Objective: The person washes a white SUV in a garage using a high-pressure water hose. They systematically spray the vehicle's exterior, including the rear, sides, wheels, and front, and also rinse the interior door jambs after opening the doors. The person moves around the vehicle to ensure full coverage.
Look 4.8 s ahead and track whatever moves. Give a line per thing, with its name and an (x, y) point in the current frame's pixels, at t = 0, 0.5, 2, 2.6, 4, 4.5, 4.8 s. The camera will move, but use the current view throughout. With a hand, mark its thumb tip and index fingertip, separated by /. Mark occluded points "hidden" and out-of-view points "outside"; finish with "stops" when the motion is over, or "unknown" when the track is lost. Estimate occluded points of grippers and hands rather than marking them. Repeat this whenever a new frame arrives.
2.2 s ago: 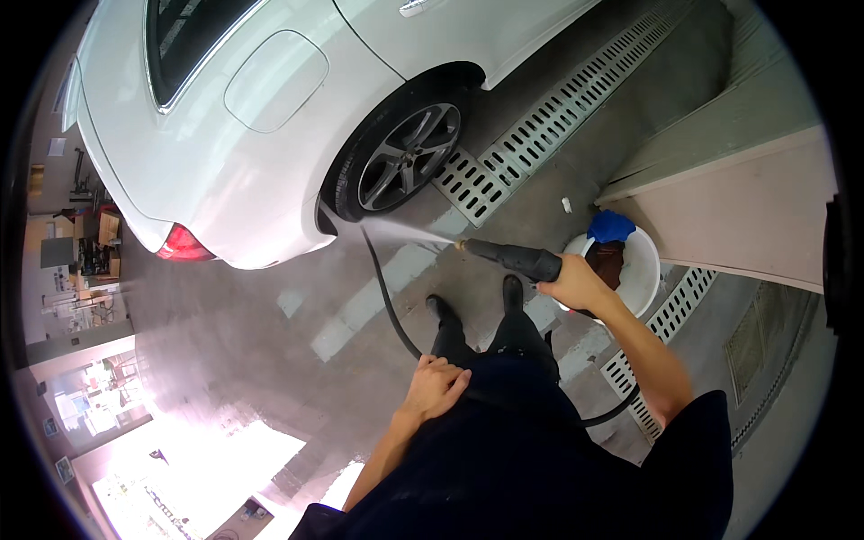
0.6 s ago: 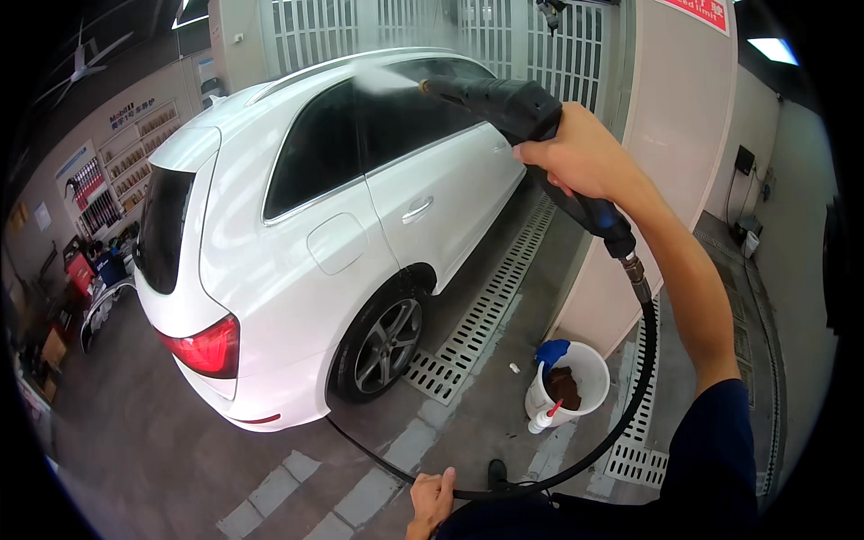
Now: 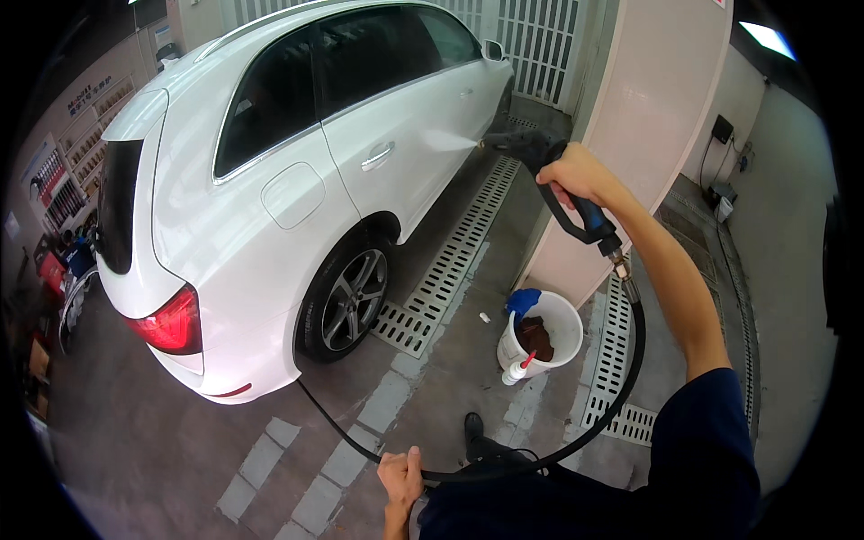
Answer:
black pressure washer spray gun: (537, 151) (531, 244) (533, 298) (523, 286) (471, 290) (456, 290) (450, 278)
black high-pressure hose: (506, 471) (507, 415) (540, 334) (507, 322) (412, 308) (378, 295) (369, 295)
white rear passenger-side car door: (382, 135) (382, 135) (387, 137) (442, 132) (471, 159) (471, 150) (474, 139)
left hand: (414, 449)/(415, 470) (448, 405)/(435, 426) (431, 177)/(418, 173) (482, 172)/(482, 163) (527, 166)/(523, 155) (516, 165)/(513, 157) (516, 165)/(512, 158)
right hand: (543, 174)/(555, 181) (538, 258)/(542, 257) (537, 307)/(537, 297) (520, 291)/(521, 283) (465, 313)/(486, 291) (443, 310)/(470, 284) (439, 299)/(464, 273)

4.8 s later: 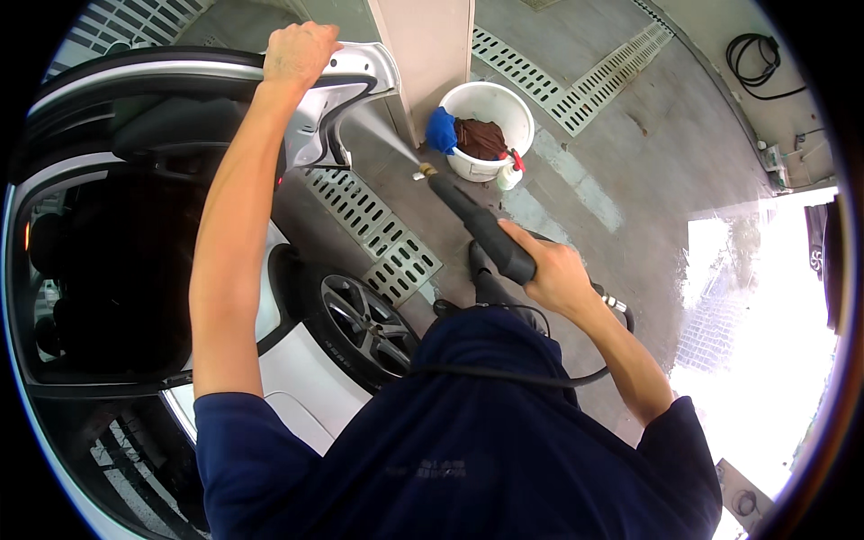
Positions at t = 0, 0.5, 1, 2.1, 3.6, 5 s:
black pressure washer spray gun: (499, 246) (456, 171) (254, 60) (259, 121) (241, 117) (232, 46)
black high-pressure hose: (506, 375) (489, 298) (356, 60) (265, 150) (249, 151) (219, 140)
white rear passenger-side car door: (216, 101) (174, 231) (176, 263) stops
white front passenger-side car door: (137, 88) (137, 88) (137, 88) (123, 91) (210, 21) (166, 20)
left hand: (340, 45)/(321, 45) (255, 206)/(239, 218) (278, 108)/(287, 119) (285, 111)/(286, 117) (259, 109)/(260, 118) (249, 71)/(242, 76)
right hand: (527, 275)/(504, 224) (472, 190)/(453, 162) (260, 70)/(257, 64) (164, 108)/(161, 111) outside (233, 56)/(235, 57)

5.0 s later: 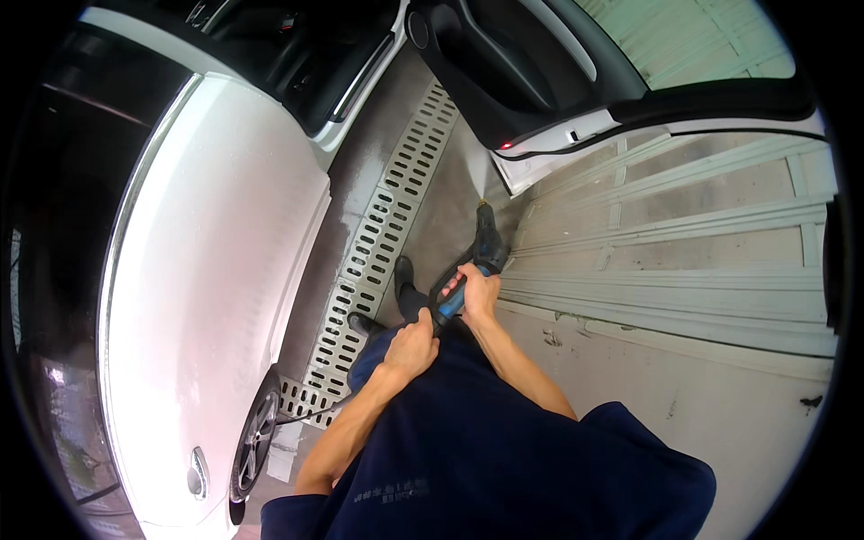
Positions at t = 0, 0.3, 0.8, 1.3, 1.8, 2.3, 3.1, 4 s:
black pressure washer spray gun: (485, 250) (475, 238) (381, 271) (347, 375) (336, 454) (314, 460) outside outside
black high-pressure hose: (311, 414) (317, 406) (316, 401) (320, 436) (375, 526) (369, 518) outside outside
white front passenger-side car door: (567, 67) (567, 67) (558, 48) (523, 37) (247, 294) (247, 294) hidden hidden
left hand: (434, 337)/(423, 325) (430, 332)/(419, 319) (379, 334)/(370, 329) (373, 414)/(378, 428) (356, 476)/(351, 471) (344, 536)/(341, 529) outside outside
right hand: (463, 264)/(462, 272) (450, 254)/(449, 258) (699, 128)/(704, 135) (696, 113)/(688, 116) (335, 458)/(353, 427) (303, 465)/(310, 457) outside outside

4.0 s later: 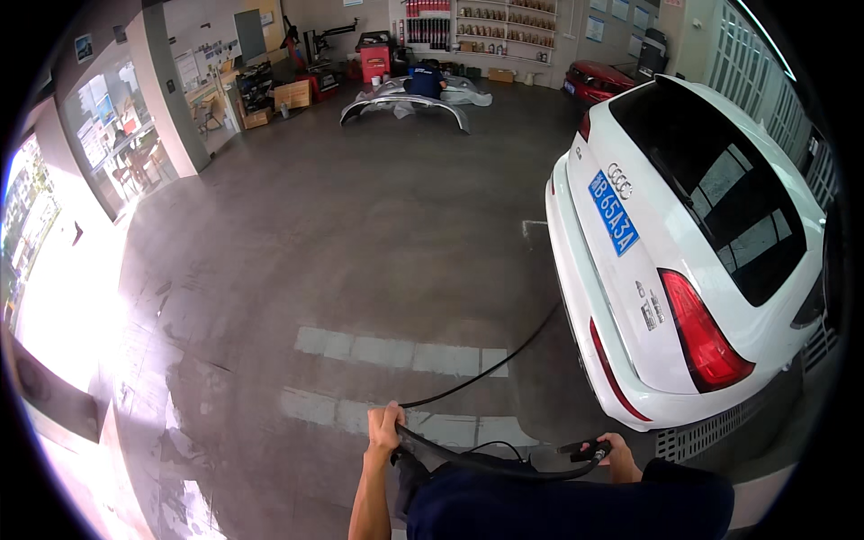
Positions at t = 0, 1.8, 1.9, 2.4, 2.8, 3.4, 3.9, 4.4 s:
black pressure washer spray gun: (594, 450) (468, 146) (475, 153) (495, 196) (497, 171) (518, 126) (529, 189) (540, 287)
black high-pressure hose: (459, 459) (380, 99) (386, 100) (431, 141) (441, 124) (439, 98) (445, 137) (464, 194)
left hand: (393, 405)/(395, 420) (373, 75)/(368, 82) (381, 82)/(377, 87) (428, 128)/(421, 128) (437, 120)/(431, 116) (422, 105)/(416, 101) (443, 127)/(436, 124) (463, 169)/(457, 163)
right hand: (599, 440)/(585, 445) (463, 146)/(463, 147) (472, 153)/(470, 154) (489, 199)/(486, 198) (486, 172)/(484, 173) (506, 128)/(505, 128) (517, 194)/(513, 193) (530, 290)/(527, 289)

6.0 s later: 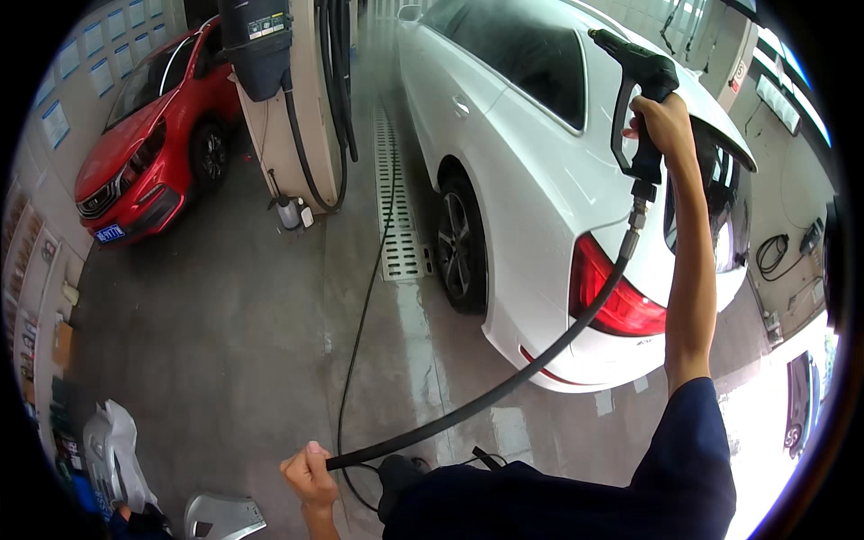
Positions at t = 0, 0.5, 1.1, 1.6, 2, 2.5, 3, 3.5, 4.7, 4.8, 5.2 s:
black pressure washer spray gun: (645, 78) (453, 29) (421, 144) (408, 197) (389, 199) (398, 175) (413, 157) (423, 178) (418, 99) (416, 94) (407, 91)
black high-pressure hose: (452, 420) (352, 214) (367, 191) (321, 200) (307, 185) (337, 166) (372, 148) (363, 172) (401, 105) (399, 98) (374, 86)
white rear driver-side car door: (459, 92) (459, 92) (459, 92) (469, 92) (461, 95) (415, 77) (411, 73) (421, 71) (479, 125) stops
left hand: (321, 448)/(330, 465) (287, 236)/(289, 257) (337, 169)/(324, 177) (450, 118)/(457, 107) (429, 115)/(431, 112) (361, 108)/(367, 102) (361, 108)/(368, 101) (375, 112)/(381, 104) (412, 71)/(413, 62) (413, 67)/(415, 57) (417, 62)/(419, 60)
right hand: (631, 105)/(631, 114) (456, 43)/(464, 37) (428, 153)/(433, 146) (397, 200)/(411, 202) (374, 200)/(390, 204) (389, 179)/(402, 182) (409, 164)/(417, 164) (416, 187)/(427, 185) (414, 102)/(422, 103) (414, 96)/(421, 97) (401, 91)/(410, 94)

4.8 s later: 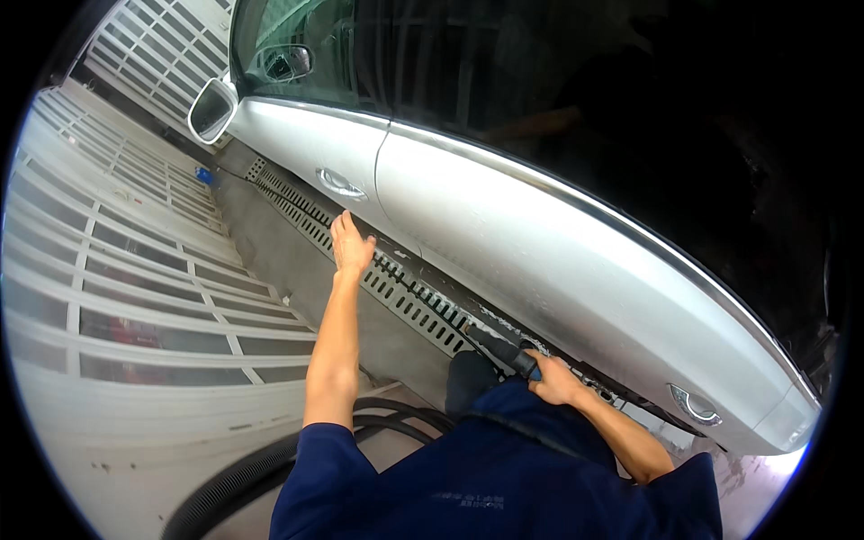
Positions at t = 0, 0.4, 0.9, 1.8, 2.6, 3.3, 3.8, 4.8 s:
black pressure washer spray gun: (513, 356) (462, 336) (436, 334) (436, 351) (443, 308) (393, 304) (439, 337) (280, 276)
black high-pressure hose: (533, 435) (433, 428) (434, 440) (498, 410) (471, 409) (379, 394) (436, 429) (292, 355)
white driver's car door: (308, 128) (327, 125) (281, 175) (236, 246) (235, 243) (236, 241) (235, 239) (264, 192)
left hand: (372, 237)/(348, 210) (355, 204)/(352, 195) (285, 275)/(287, 264) (124, 349)/(137, 335) (131, 347)/(139, 335) (136, 351)/(151, 336) (139, 339)/(154, 337) (281, 358)/(288, 370)
right hand: (535, 384)/(527, 352) (471, 368)/(477, 339) (445, 365)/(456, 338) (467, 366)/(452, 345) (459, 335)/(458, 307) (407, 338)/(406, 304) (447, 367)/(450, 338) (282, 293)/(287, 273)

